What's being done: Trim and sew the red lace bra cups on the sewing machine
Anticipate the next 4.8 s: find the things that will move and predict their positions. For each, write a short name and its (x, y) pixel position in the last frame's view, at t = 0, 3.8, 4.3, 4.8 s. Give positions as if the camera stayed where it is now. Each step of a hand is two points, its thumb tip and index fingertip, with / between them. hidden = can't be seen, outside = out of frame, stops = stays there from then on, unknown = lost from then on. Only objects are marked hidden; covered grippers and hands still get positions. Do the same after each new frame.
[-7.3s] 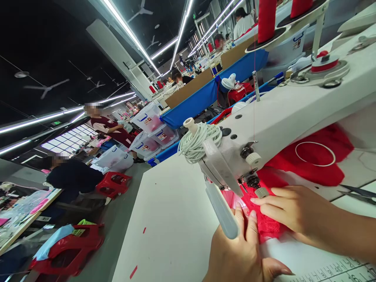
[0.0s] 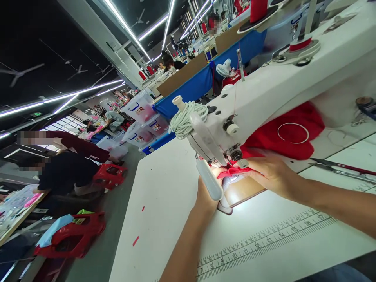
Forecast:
left hand: (224, 172)/(228, 177) (256, 218)/(232, 182) (253, 217)/(232, 181) (252, 206)/(232, 177)

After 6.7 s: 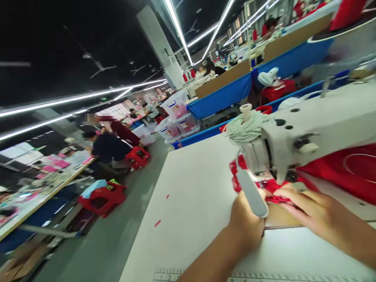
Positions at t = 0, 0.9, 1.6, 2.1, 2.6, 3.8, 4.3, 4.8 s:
red lace bra cup: (269, 188) (278, 192) (278, 188) (277, 187) (280, 190) (278, 195) stops
left hand: (268, 198)/(280, 204) (276, 204)/(282, 214) unknown
right hand: (294, 203)/(280, 205) (301, 201)/(300, 212) (300, 196)/(306, 210) (314, 186)/(302, 191) (305, 200)/(296, 205) (295, 205)/(306, 219) (300, 203)/(301, 214) (310, 200)/(296, 208)

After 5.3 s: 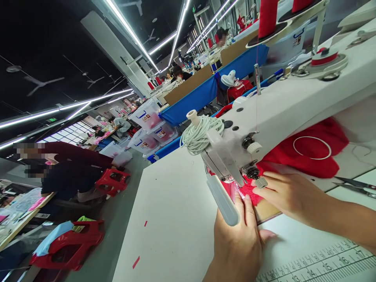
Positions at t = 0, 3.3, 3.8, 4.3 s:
red lace bra cup: (247, 190) (234, 187) stops
left hand: (274, 231)/(248, 197) (277, 227)/(245, 194) (276, 229)/(239, 195) (275, 228)/(238, 193)

